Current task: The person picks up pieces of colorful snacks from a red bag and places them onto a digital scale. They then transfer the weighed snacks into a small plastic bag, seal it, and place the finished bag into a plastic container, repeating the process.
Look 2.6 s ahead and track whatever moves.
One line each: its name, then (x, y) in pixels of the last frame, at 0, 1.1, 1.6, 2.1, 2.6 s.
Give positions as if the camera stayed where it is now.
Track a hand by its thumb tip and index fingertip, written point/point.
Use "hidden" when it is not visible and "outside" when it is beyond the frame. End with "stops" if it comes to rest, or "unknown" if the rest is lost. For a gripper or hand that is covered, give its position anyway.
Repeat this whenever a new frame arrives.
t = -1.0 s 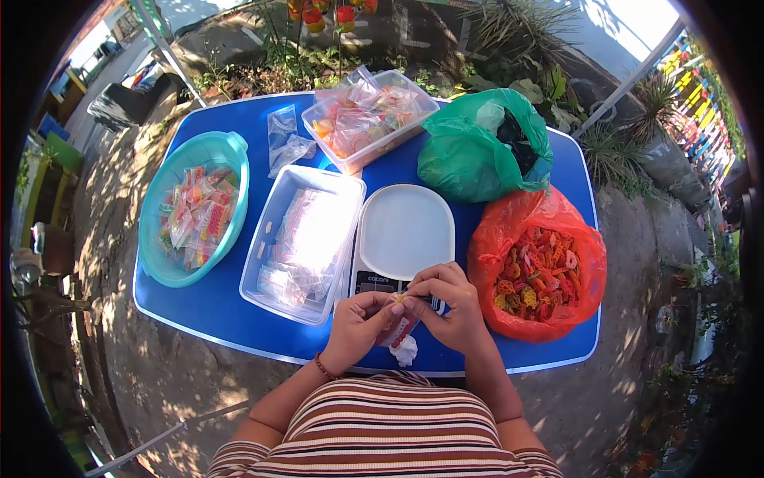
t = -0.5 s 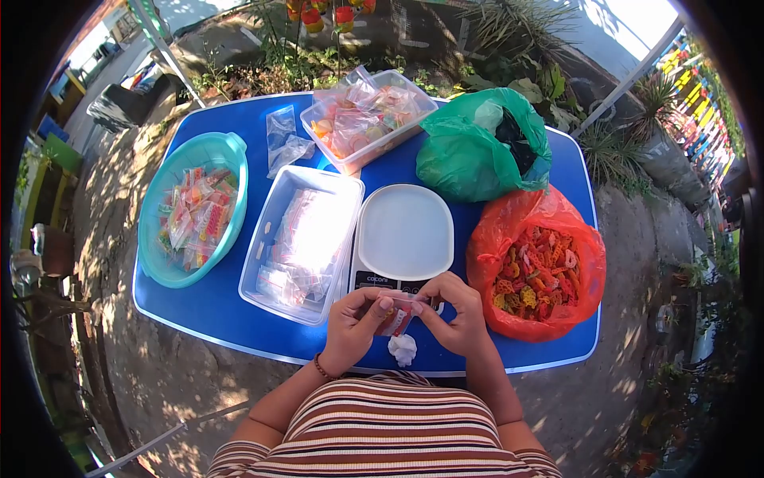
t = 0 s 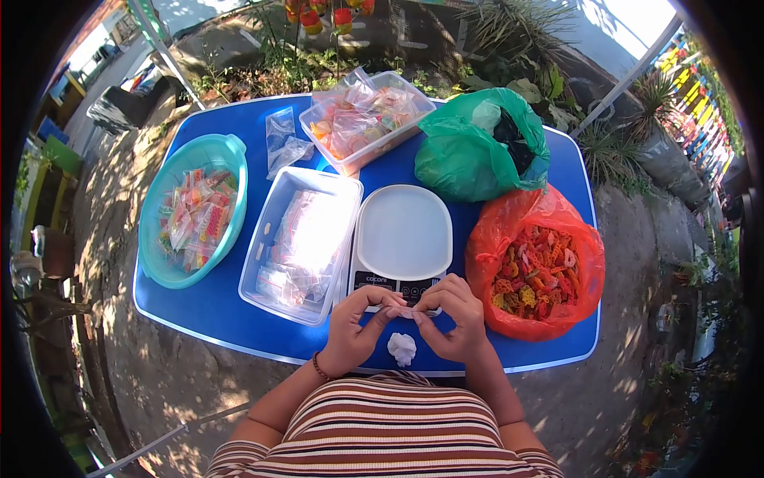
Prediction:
small clear plastic bag of colorful snacks: (401, 312) (404, 314) (408, 313) (325, 293) (165, 236)
left hand: (393, 309)/(394, 306) (403, 318)/(400, 312) (405, 320)/(406, 301) (318, 314)/(315, 296) (190, 274)/(175, 262)
right hand: (419, 315)/(422, 310) (411, 316)/(418, 311) (423, 312)/(427, 299) (347, 316)/(330, 290) (217, 296)/(186, 255)

